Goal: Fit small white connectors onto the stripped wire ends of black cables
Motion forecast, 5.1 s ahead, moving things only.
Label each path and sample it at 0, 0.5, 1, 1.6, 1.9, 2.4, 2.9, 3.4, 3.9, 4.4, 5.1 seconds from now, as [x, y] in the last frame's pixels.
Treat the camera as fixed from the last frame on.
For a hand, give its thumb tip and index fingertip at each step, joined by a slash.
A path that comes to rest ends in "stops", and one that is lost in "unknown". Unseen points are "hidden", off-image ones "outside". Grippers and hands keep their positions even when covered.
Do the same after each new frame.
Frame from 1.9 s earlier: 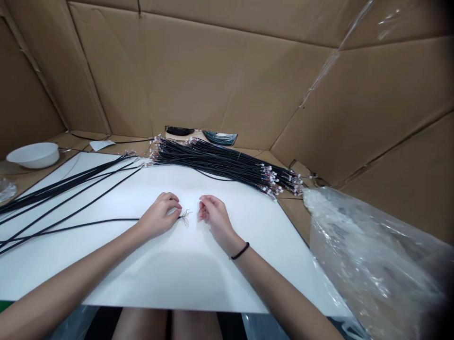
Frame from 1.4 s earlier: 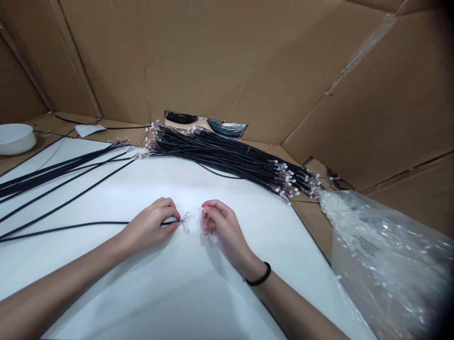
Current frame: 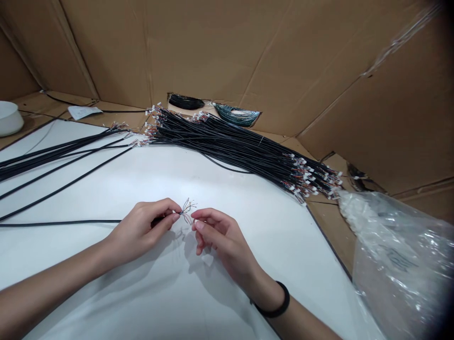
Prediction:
small white connector: [194, 222] [195, 227] [192, 237] [192, 236] [190, 240] [194, 246] [178, 250] [179, 249] [185, 243] [189, 243] [191, 231]
left hand: [177, 213]/[180, 220] [176, 213]/[182, 221] [177, 215]/[180, 222] [178, 220]/[175, 225] [181, 219]/[167, 236] [174, 209]/[168, 239] [183, 231]/[172, 246] [184, 232]/[169, 247] [185, 232]/[175, 242] [183, 232]/[167, 242] [182, 227]/[160, 236]
right hand: [195, 222]/[191, 218] [194, 228]/[192, 213] [189, 237]/[184, 225] [189, 239]/[186, 228] [187, 243]/[182, 233] [189, 240]/[181, 247] [174, 254]/[175, 257] [177, 250]/[179, 254] [182, 242]/[181, 250] [188, 242]/[180, 248] [192, 231]/[184, 227]

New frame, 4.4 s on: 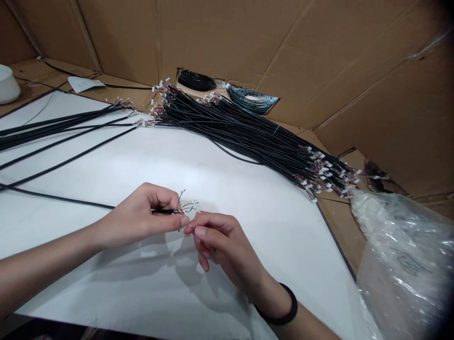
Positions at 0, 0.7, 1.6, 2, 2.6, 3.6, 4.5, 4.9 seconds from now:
small white connector: [195, 230] [197, 218] [195, 221] [193, 223] [190, 224] [189, 224] [194, 220] [194, 221]
left hand: [188, 218]/[171, 227] [187, 213]/[164, 220] [186, 207]/[171, 219] [186, 209]/[172, 221] [188, 213]/[172, 223] stops
right hand: [193, 228]/[185, 234] [199, 218]/[190, 213] [196, 221]/[193, 216] [191, 226]/[192, 220] [190, 225]/[193, 222] [189, 226]/[193, 222] [194, 223]/[193, 219] [196, 225]/[190, 219]

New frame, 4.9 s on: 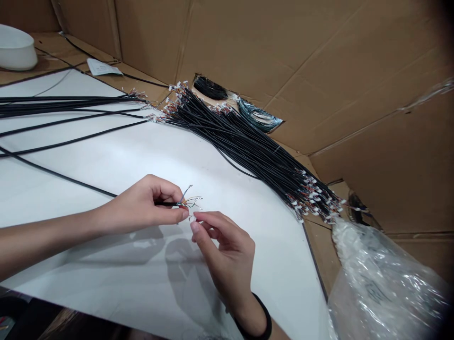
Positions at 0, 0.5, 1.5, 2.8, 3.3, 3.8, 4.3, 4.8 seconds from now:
black cable with stripped wire ends: [92, 188] [91, 187] [91, 187] [83, 187] [76, 186] [73, 188] [78, 186] [79, 187]
small white connector: [192, 219] [192, 220] [187, 221] [188, 217] [189, 216] [193, 219] [191, 223] [185, 232]
left hand: [189, 213]/[177, 220] [187, 215]/[177, 222] [187, 217]/[173, 224] [184, 214]/[176, 221] [186, 213]/[177, 221] [184, 218]/[178, 224] [185, 219]/[173, 227] [191, 216]/[175, 229]
right hand: [193, 223]/[190, 217] [195, 225]/[192, 220] [191, 225]/[185, 223] [192, 221]/[187, 218] [190, 219]/[188, 218] [201, 222]/[201, 200] [201, 218]/[192, 204] [204, 216]/[191, 209]

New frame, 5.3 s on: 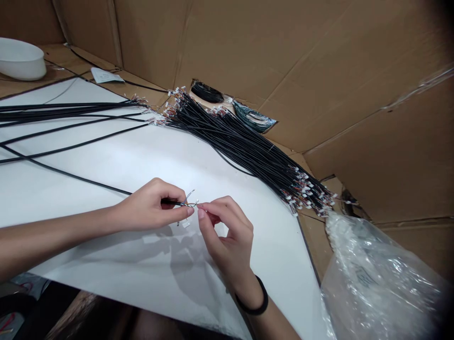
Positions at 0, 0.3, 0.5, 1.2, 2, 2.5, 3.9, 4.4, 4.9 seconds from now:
left hand: [193, 210]/[178, 219] [191, 210]/[178, 220] [192, 210]/[178, 220] [192, 209]/[177, 220] [190, 192]/[193, 200] [186, 204]/[187, 204] [193, 200]/[183, 215] [195, 200]/[189, 209] [194, 206]/[191, 213]
right hand: [202, 211]/[196, 209] [202, 210]/[201, 204] [202, 210]/[198, 207] [195, 207]/[195, 210] [192, 212]/[194, 219] [190, 212]/[193, 217] [202, 216]/[198, 221] [204, 210]/[203, 207] [205, 205]/[204, 211]

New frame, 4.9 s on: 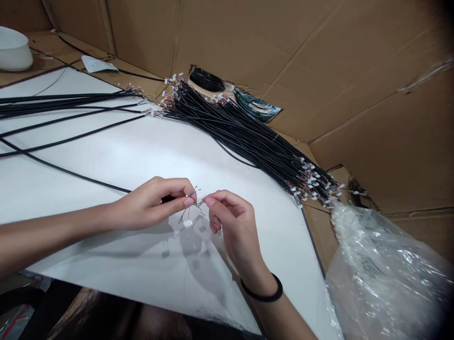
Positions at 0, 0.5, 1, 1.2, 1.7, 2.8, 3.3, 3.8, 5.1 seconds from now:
small white connector: [188, 223] [188, 218] [187, 216] [187, 213] [188, 213] [189, 218] [187, 218] [190, 214] [191, 220]
left hand: [194, 200]/[191, 207] [193, 195]/[183, 204] [193, 195]/[184, 206] [194, 191]/[183, 202] [193, 190]/[184, 201] [191, 193]/[197, 190] [192, 198]/[192, 210] [197, 202]/[189, 203] [194, 202]/[185, 205]
right hand: [205, 198]/[204, 205] [202, 200]/[201, 207] [202, 206]/[199, 213] [199, 209]/[196, 216] [202, 203]/[204, 207] [204, 206]/[202, 211] [196, 215]/[192, 222] [197, 217]/[202, 218] [189, 221]/[184, 233]

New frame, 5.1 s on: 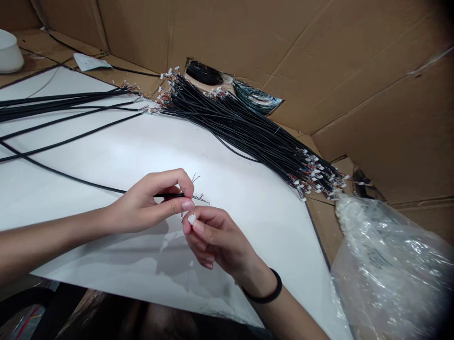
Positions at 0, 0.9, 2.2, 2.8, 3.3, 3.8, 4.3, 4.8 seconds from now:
black cable with stripped wire ends: [95, 185] [97, 182] [94, 178] [98, 179] [97, 178] [96, 180] [84, 180] [82, 177]
small white connector: [192, 219] [194, 222] [196, 222] [195, 222] [197, 218] [195, 216] [195, 211] [201, 209]
left hand: [194, 200]/[185, 204] [193, 206]/[185, 208] [193, 208]/[186, 209] [191, 213]/[192, 215] [188, 210]/[195, 215] [189, 210]/[195, 215] [190, 209]/[191, 213] [175, 203]/[188, 197]
right hand: [190, 221]/[185, 232] [194, 225]/[188, 236] [195, 227]/[190, 238] [194, 223]/[192, 234] [200, 211]/[195, 230] [195, 210]/[192, 230] [197, 206]/[195, 226] [202, 203]/[199, 224]

